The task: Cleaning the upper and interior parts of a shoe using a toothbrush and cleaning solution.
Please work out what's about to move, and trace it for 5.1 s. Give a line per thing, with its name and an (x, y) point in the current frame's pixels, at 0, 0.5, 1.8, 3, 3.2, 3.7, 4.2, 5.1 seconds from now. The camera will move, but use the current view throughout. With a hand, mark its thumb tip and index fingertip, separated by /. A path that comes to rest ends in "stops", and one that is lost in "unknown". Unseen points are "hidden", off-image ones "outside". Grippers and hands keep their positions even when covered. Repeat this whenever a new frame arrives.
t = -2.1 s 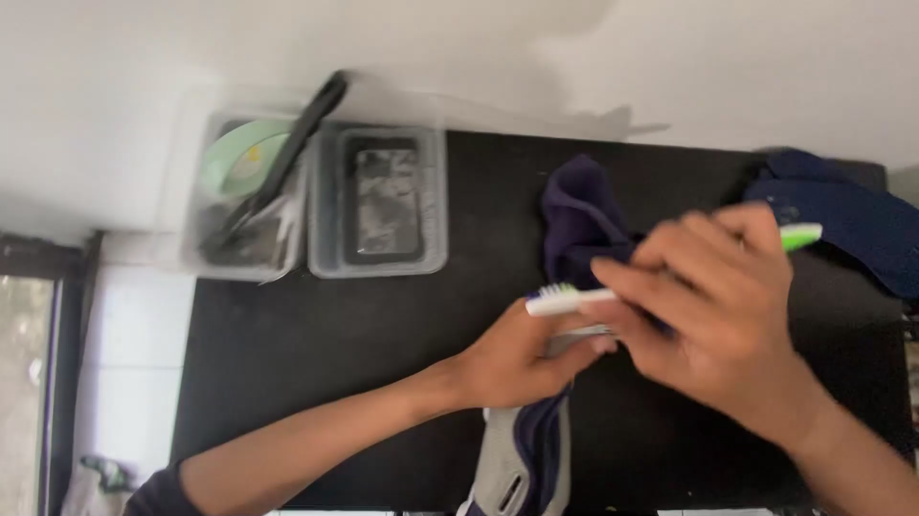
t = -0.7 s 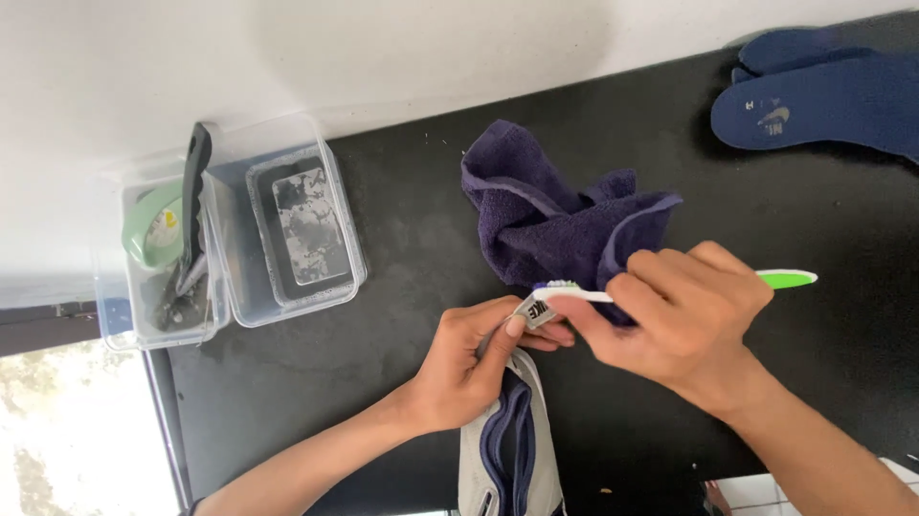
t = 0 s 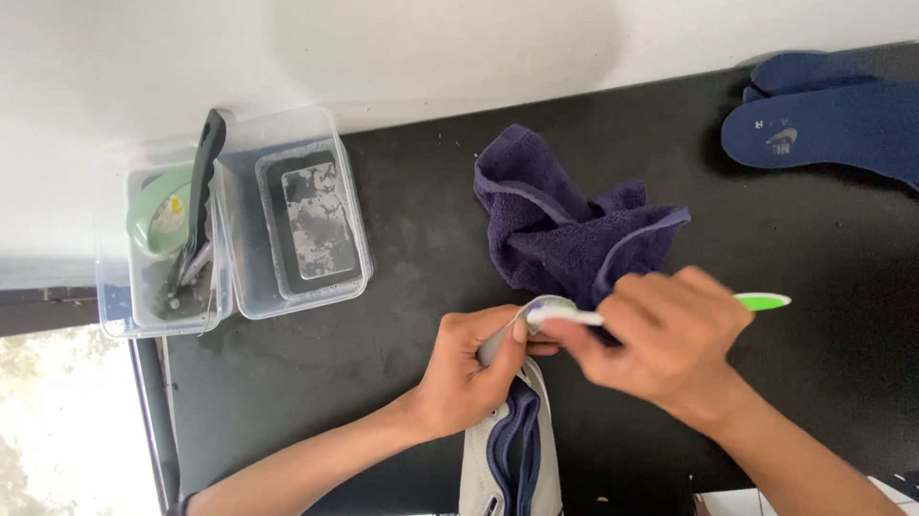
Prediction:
white and green toothbrush: (658, 311) (661, 306) (634, 313) (648, 280) (648, 284) (634, 315) (639, 317) (623, 307)
grey and navy Nike shoe: (511, 456) (509, 456) (505, 456) (491, 465) (490, 463) (494, 465) stops
left hand: (529, 326)/(558, 338) (523, 325)/(554, 329) (523, 332)/(556, 323) (512, 304)/(545, 327) (508, 304)/(546, 310) (528, 329)/(535, 329) (516, 336)/(491, 374) (545, 350)/(514, 385)
right hand: (543, 325)/(632, 343) (544, 321)/(635, 339) (561, 321)/(613, 339) (548, 307)/(618, 306) (560, 296)/(574, 266) (558, 331)/(568, 288) (579, 311)/(619, 349) (565, 320)/(608, 352)

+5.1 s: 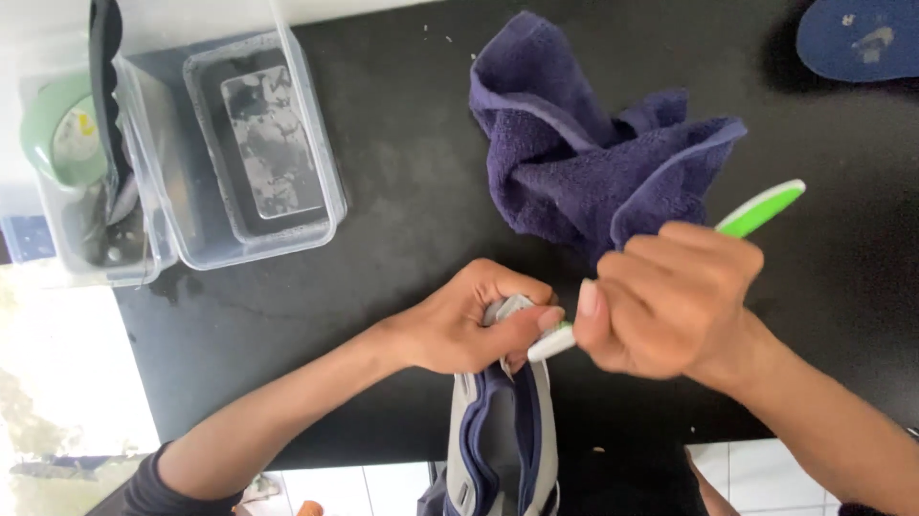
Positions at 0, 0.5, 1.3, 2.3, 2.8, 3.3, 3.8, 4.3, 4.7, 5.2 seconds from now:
white and green toothbrush: (666, 271) (653, 280) (684, 252) (683, 257) (679, 260) (674, 262) (688, 265) (682, 270) (678, 282) (695, 280)
grey and navy Nike shoe: (501, 447) (498, 447) (496, 468) (501, 454) (501, 459) (502, 459) (504, 462) (494, 463) stops
left hand: (559, 316)/(520, 355) (557, 316)/(521, 355) (563, 367)/(528, 367) (573, 332)/(549, 334) (559, 333)/(552, 330) (558, 333)/(554, 332) (542, 368)/(538, 344) (557, 298)/(532, 344) (548, 293)/(533, 338) (547, 325)/(538, 361)
right hand: (591, 289)/(638, 322) (575, 305)/(628, 341) (614, 248)/(657, 296) (611, 254)/(653, 307) (610, 259)/(636, 284) (607, 257)/(641, 290) (607, 296)/(651, 316) (605, 292)/(653, 320) (591, 308)/(631, 327) (616, 292)/(652, 321)

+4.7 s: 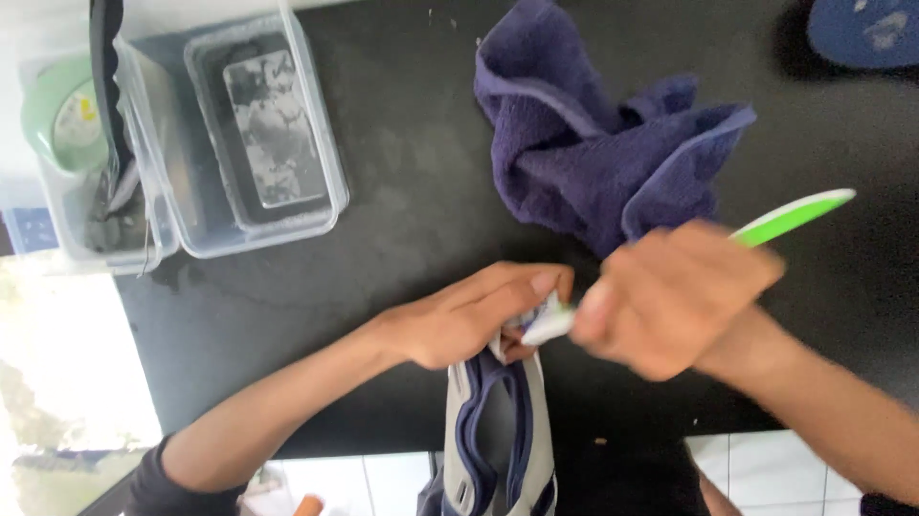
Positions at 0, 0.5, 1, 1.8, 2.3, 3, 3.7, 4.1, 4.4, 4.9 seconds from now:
white and green toothbrush: (686, 267) (703, 264) (684, 268) (697, 265) (691, 265) (853, 166) (901, 213) (701, 340) (632, 330) (803, 268)
purple towel: (602, 136) (602, 136) (602, 136) (602, 136) (602, 136) (602, 136) (700, 95) (680, 109) (643, 116) (657, 94)
left hand: (555, 278)/(538, 324) (553, 310)/(543, 347) (554, 282)/(534, 331) (549, 279)/(525, 325) (548, 281)/(521, 328) (555, 277)/(536, 332) (557, 269)/(531, 320) (569, 285)/(561, 302) (556, 275)/(573, 294) (545, 269)/(590, 238)
right hand: (597, 292)/(637, 312) (624, 275)/(659, 307) (598, 300)/(641, 325) (616, 282)/(652, 317) (596, 298)/(639, 321) (739, 189)/(771, 130) (803, 122)/(831, 164) (588, 288)/(604, 290) (547, 307)/(560, 295) (728, 195)/(730, 181)

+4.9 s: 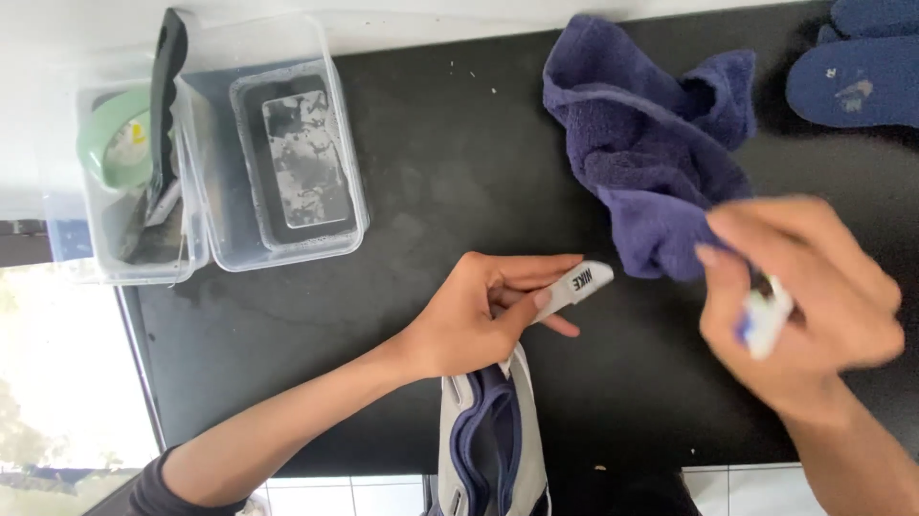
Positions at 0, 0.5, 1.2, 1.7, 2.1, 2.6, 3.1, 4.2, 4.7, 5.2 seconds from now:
white and green toothbrush: (778, 298) (730, 289) (807, 307) (699, 301) (706, 287) (811, 269) (665, 308) hidden (835, 329) (610, 417)
grey and navy Nike shoe: (491, 456) (495, 445) (498, 451) (498, 451) (499, 447) (500, 446) (499, 453) (535, 495) outside (509, 512)
purple towel: (649, 143) (651, 142) (654, 163) (651, 157) (651, 154) (658, 157) (654, 156) (855, 157) (768, 248) (768, 248)
left hand: (547, 293)/(589, 266) (545, 281)/(575, 246) (558, 287)/(577, 257) (559, 302)/(568, 274) (502, 259)/(567, 250) (556, 303)/(581, 268) (561, 321)/(577, 260) (526, 340)/(584, 259) (484, 485)/(601, 324) (460, 340)/(495, 268)
right hand: (712, 232)/(714, 220) (635, 290)/(624, 291) (809, 255)/(763, 308) (569, 319)/(628, 244) (624, 266)/(635, 253) (730, 247)/(726, 225) (578, 291)/(594, 273) outside (780, 315)/(738, 264) (574, 430)/(543, 439)

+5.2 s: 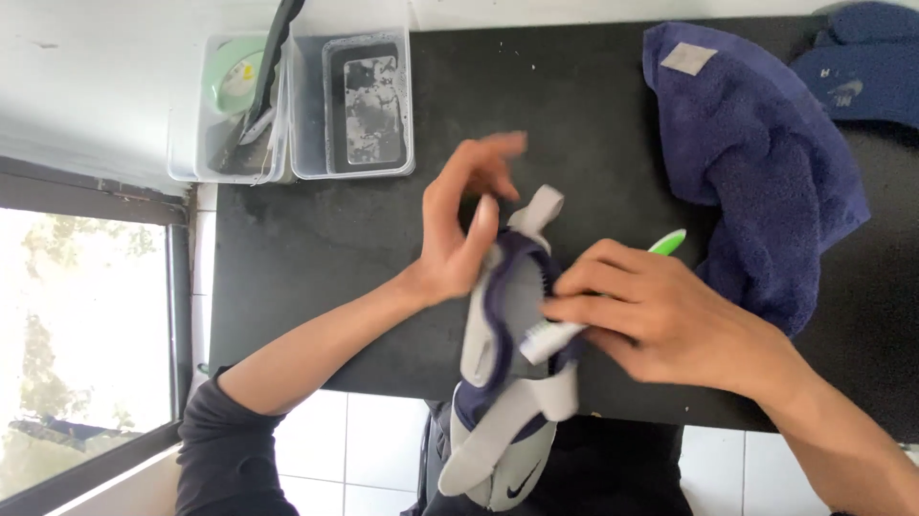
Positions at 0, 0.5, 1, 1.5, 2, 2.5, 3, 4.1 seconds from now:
white and green toothbrush: (603, 298) (712, 304) (737, 337) (703, 354) (711, 342) (659, 365) (591, 257) hidden
grey and navy Nike shoe: (508, 358) (536, 291) (561, 273) (550, 281) (558, 292) (549, 283) (537, 264) (485, 242)
left hand: (488, 192)/(521, 148) (554, 346)/(490, 272) (510, 320)/(537, 293) (500, 312)/(499, 307) (548, 343)/(500, 342) (496, 344)/(495, 337) (490, 336)/(513, 303) (450, 286)/(489, 256)
right hand: (572, 314)/(544, 310) (652, 304)/(633, 292) (662, 334)/(657, 323) (637, 339)/(638, 338) (668, 319)/(681, 353) (599, 441)/(577, 347) (569, 277)/(529, 245) unknown

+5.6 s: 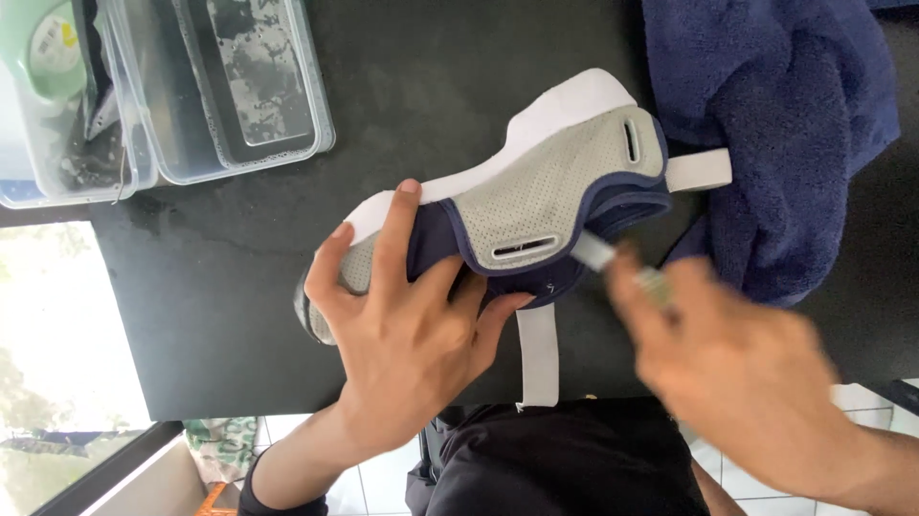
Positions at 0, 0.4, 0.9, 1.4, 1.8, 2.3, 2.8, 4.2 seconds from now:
white and green toothbrush: (643, 280) (677, 217) (676, 230) (682, 223) (719, 214) (679, 252) (727, 151) (704, 236)
grey and navy Nike shoe: (488, 215) (494, 201) (511, 215) (508, 226) (502, 227) (499, 233) (489, 200) (512, 250)
left hand: (523, 276)/(464, 287) (544, 271)/(473, 272) (492, 288)/(484, 300) (458, 304)/(480, 309) (466, 306)/(482, 318) (465, 314)/(478, 299) (456, 309)/(485, 262) (420, 295)/(444, 180)
right hand: (685, 307)/(634, 245) (689, 261)/(646, 209) (696, 282)/(648, 220) (707, 267)/(651, 210) (753, 277)/(679, 220) (709, 247)/(672, 228) (736, 177)/(709, 159) (634, 239)/(687, 199)

